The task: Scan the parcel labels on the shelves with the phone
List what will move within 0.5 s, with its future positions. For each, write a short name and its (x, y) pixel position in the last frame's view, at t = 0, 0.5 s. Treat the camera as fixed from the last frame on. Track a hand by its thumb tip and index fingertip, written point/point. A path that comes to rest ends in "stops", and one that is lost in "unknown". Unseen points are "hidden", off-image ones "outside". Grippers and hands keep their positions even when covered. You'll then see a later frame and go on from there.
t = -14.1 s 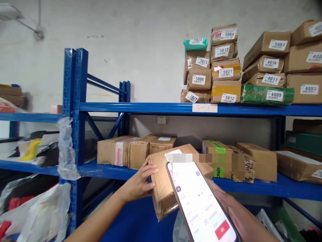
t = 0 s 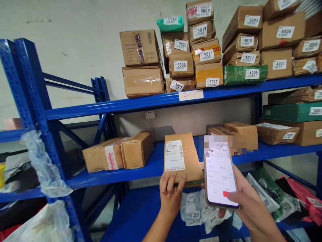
smartphone: (220, 173) (232, 173)
right hand: (223, 192)/(222, 158) (234, 190)/(233, 159)

